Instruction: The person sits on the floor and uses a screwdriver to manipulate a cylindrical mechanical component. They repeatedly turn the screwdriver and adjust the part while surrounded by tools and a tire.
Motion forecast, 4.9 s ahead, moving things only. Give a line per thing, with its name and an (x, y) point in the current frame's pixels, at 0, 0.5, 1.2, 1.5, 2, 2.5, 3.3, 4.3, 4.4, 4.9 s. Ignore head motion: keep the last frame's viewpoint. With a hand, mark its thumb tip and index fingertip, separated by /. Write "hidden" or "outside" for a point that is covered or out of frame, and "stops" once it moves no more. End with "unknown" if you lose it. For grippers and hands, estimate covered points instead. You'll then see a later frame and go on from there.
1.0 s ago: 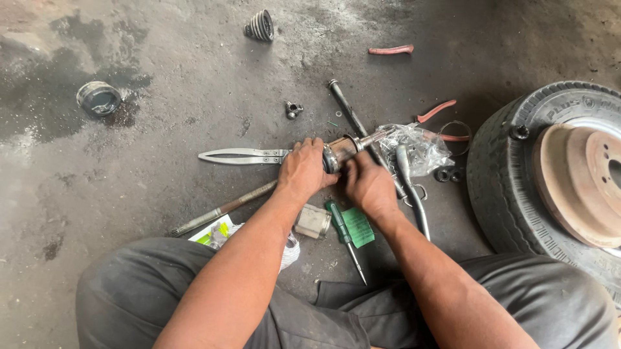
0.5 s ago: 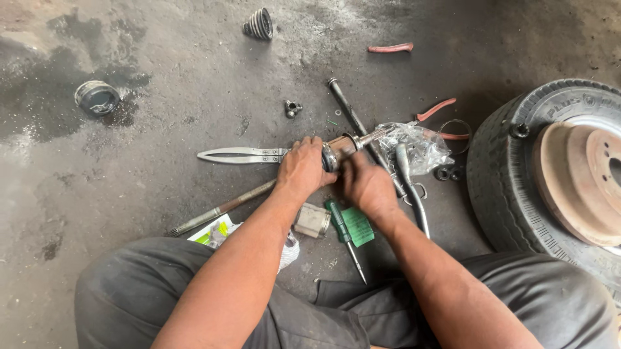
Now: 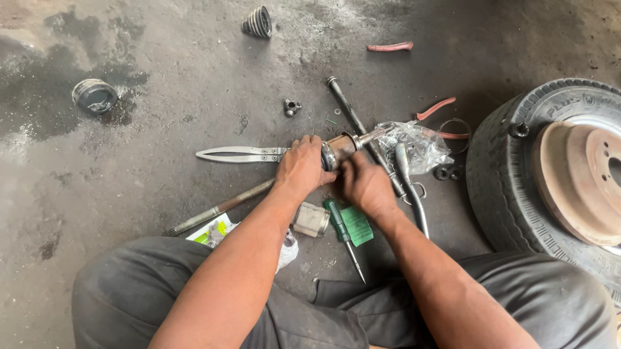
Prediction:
small dark piece of sandpaper: (345, 161) (346, 161) (344, 161) (355, 151) (359, 147) (356, 149) (346, 151) (348, 152) (362, 150) (347, 155)
left hand: (334, 178)/(317, 145) (334, 179)/(317, 146) (332, 179)/(316, 146) (330, 180)/(315, 147) (331, 179)/(316, 148) (328, 181)/(318, 150) (327, 165)/(322, 150) stops

